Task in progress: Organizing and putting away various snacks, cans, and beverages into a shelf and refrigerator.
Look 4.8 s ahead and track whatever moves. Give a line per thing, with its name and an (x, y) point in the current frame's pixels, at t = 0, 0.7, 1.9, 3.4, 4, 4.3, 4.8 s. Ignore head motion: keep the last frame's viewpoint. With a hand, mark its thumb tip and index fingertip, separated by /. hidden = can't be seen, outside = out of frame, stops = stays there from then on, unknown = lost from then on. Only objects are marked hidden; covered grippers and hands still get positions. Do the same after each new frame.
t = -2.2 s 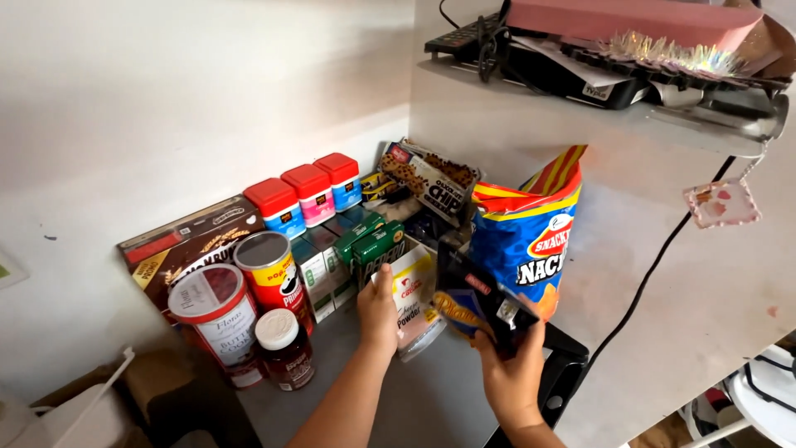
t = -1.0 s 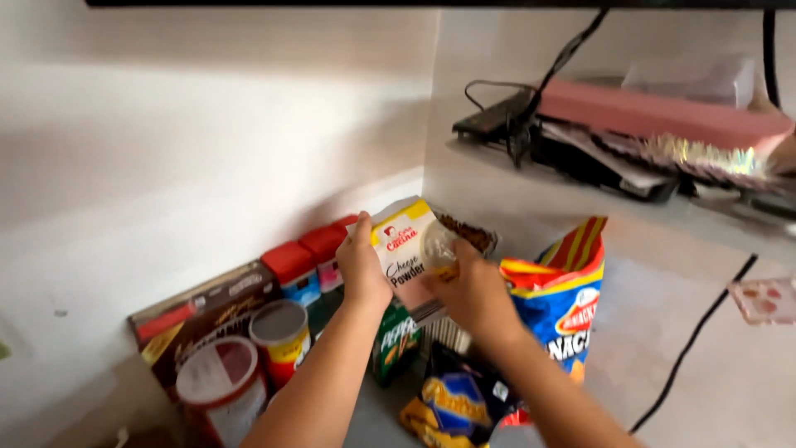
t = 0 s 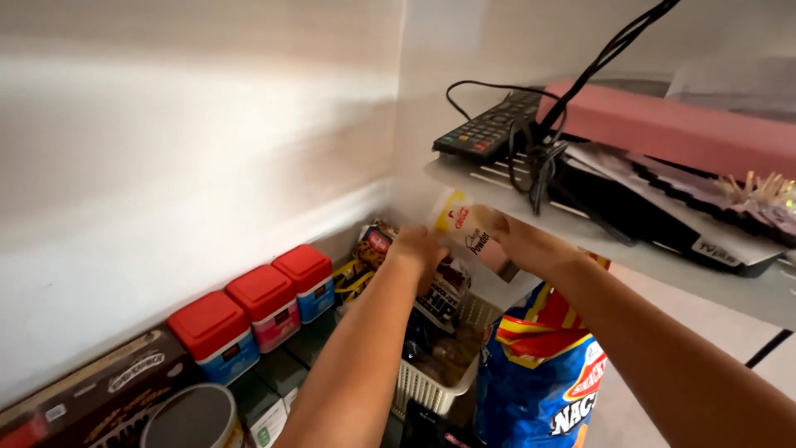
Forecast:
white and yellow cheese powder pouch: (479, 241) (462, 250) (430, 263) (467, 287) (457, 289) (448, 292) (451, 280)
chocolate chip cookie packs: (420, 274) (396, 265) (357, 276) (358, 282) (361, 284) (355, 281) (387, 214)
left hand: (414, 286)/(442, 253) (390, 275)/(435, 255) (378, 299)/(403, 281) (379, 302)/(402, 285) (371, 308)/(400, 287) (360, 307)/(398, 278) (384, 236)/(376, 169)
right hand: (494, 233)/(494, 221) (478, 244)/(477, 242) (448, 251)/(452, 261) (472, 311)/(471, 310) (470, 291)/(479, 292) (436, 283)/(468, 266) (431, 238)/(448, 214)

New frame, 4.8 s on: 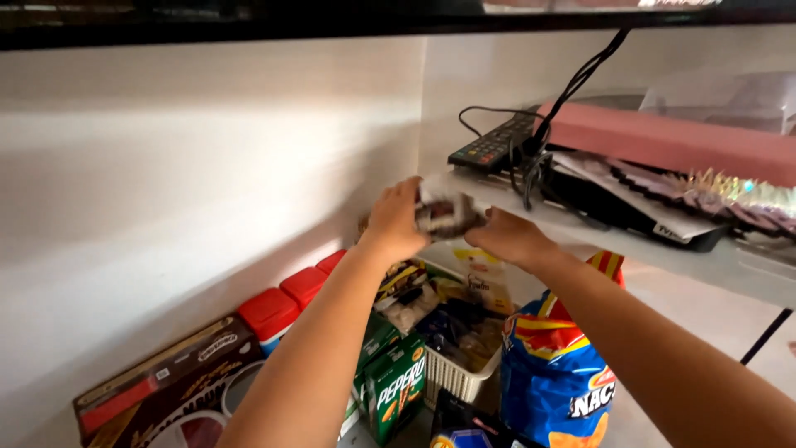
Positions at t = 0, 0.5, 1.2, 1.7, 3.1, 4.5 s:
dark blue Piattos chip bag: (470, 427) (470, 427) (470, 427) (470, 427) outside outside
chocolate chip cookie packs: (429, 218) (416, 239) (412, 250) (410, 256) (403, 259) (403, 259)
green Pepero boxes: (391, 377) (391, 377) (391, 377) (391, 377) (391, 377) (419, 372)
left hand: (425, 238)/(418, 179) (438, 249)/(413, 216) (405, 260)/(388, 255) (405, 278)/(388, 250) (469, 447)/(452, 424) (408, 376)/(409, 324)
right hand: (468, 240)/(482, 219) (437, 230)/(434, 234) (411, 260)/(422, 243) (389, 320)/(436, 256) outside/(475, 426) outside/(462, 415)

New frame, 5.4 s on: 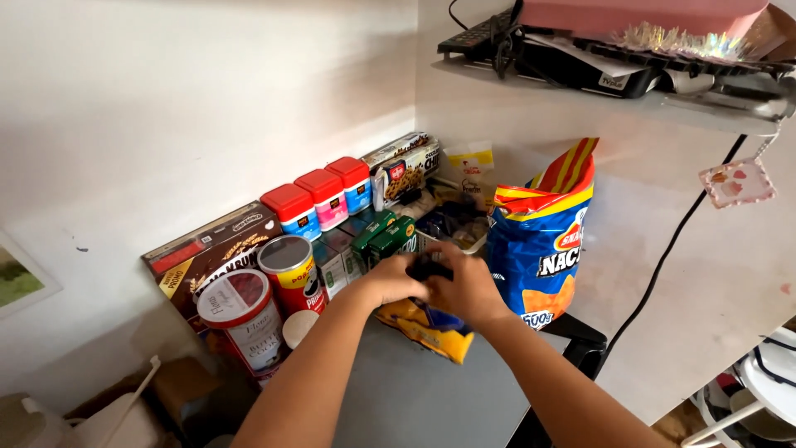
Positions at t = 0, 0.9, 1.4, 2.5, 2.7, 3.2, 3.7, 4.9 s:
dark blue Piattos chip bag: (425, 314) (426, 163) (417, 153) (429, 152) (432, 150) (421, 155) (414, 129) (414, 129)
green Pepero boxes: (384, 239) (384, 239) (384, 239) (384, 239) (384, 239) (384, 239) (393, 272) (413, 168)
left hand: (425, 296)/(424, 274) (422, 173)/(402, 166) (413, 158)/(404, 148) (413, 164)/(411, 141) (415, 161)/(414, 158) (405, 173)/(409, 150) (408, 255)/(393, 221) (429, 179)/(404, 150)
right hand: (433, 280)/(431, 249) (409, 205)/(431, 171) (417, 190)/(425, 160) (421, 201)/(426, 170) (420, 202)/(428, 171) (422, 220)/(429, 179) (418, 261)/(408, 233) (395, 214)/(452, 142)

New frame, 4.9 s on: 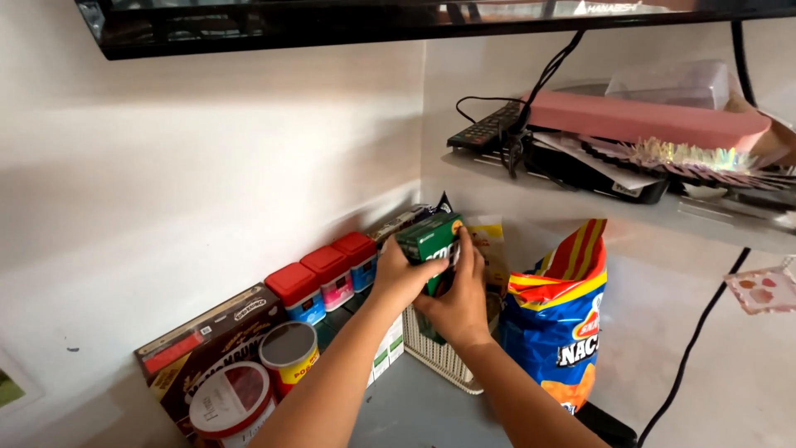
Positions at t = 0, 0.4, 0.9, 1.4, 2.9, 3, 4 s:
green Pepero boxes: (433, 259) (461, 257) (477, 245) (474, 250) (473, 256) stops
left hand: (445, 262)/(419, 232) (473, 241)/(439, 226) (476, 260)/(456, 228) (461, 257)/(447, 253) (443, 258)/(457, 236) (444, 253)/(453, 236) (444, 256)/(451, 239)
right hand: (412, 296)/(467, 227) (431, 286)/(491, 255) (448, 262)/(479, 268) (466, 265)/(465, 278) (447, 285)/(477, 255) (445, 285)/(481, 256) (444, 302)/(474, 265)

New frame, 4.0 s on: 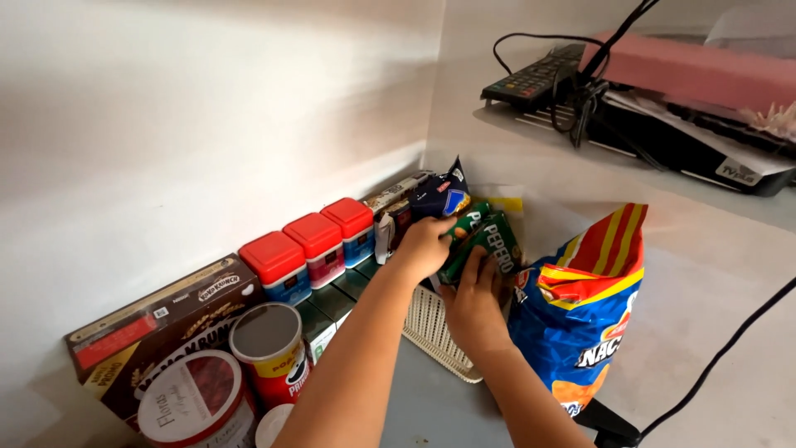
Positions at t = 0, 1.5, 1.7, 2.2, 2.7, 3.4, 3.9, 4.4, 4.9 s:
green Pepero boxes: (481, 243) (496, 272) (496, 272) (496, 272) (496, 272) hidden hidden hidden hidden
left hand: (447, 237)/(456, 218) (437, 274)/(431, 243) (435, 295)/(424, 260) (474, 363)/(457, 312) outside unknown
right hand: (442, 290)/(481, 251) (434, 331)/(474, 270) (439, 352)/(477, 287) outside/(514, 377) outside unknown

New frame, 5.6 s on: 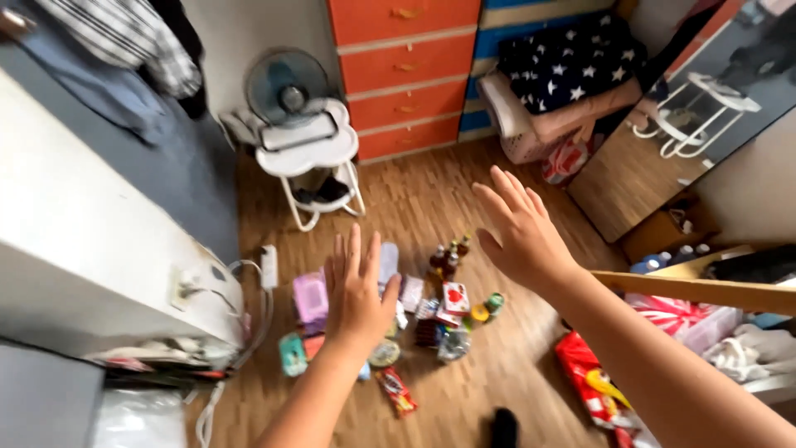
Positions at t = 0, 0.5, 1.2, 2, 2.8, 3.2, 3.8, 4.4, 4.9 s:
brown glass bottle with silver cap: (437, 263) (437, 263) (430, 253) (423, 288) (273, 422) (265, 426) (274, 419) hidden hidden
amber glass bottle with silver cap: (449, 269) (449, 269) (443, 264) (452, 270) (300, 392) (279, 401) (288, 399) (288, 399) hidden
left hand: (398, 278)/(375, 233) (429, 255)/(412, 240) (437, 253)/(429, 243) (426, 274)/(415, 268) (265, 406)/(254, 410) (261, 413)/(250, 416) (263, 407)/(231, 422) (411, 297)/(402, 290) (466, 240)/(452, 231)
right hand: (481, 235)/(478, 186) (470, 236)/(477, 218) (441, 259)/(446, 251) (450, 255)/(456, 249) (293, 388)/(292, 376) (271, 403)/(269, 389) (287, 397)/(277, 376) (433, 265)/(431, 252) (472, 234)/(485, 212)

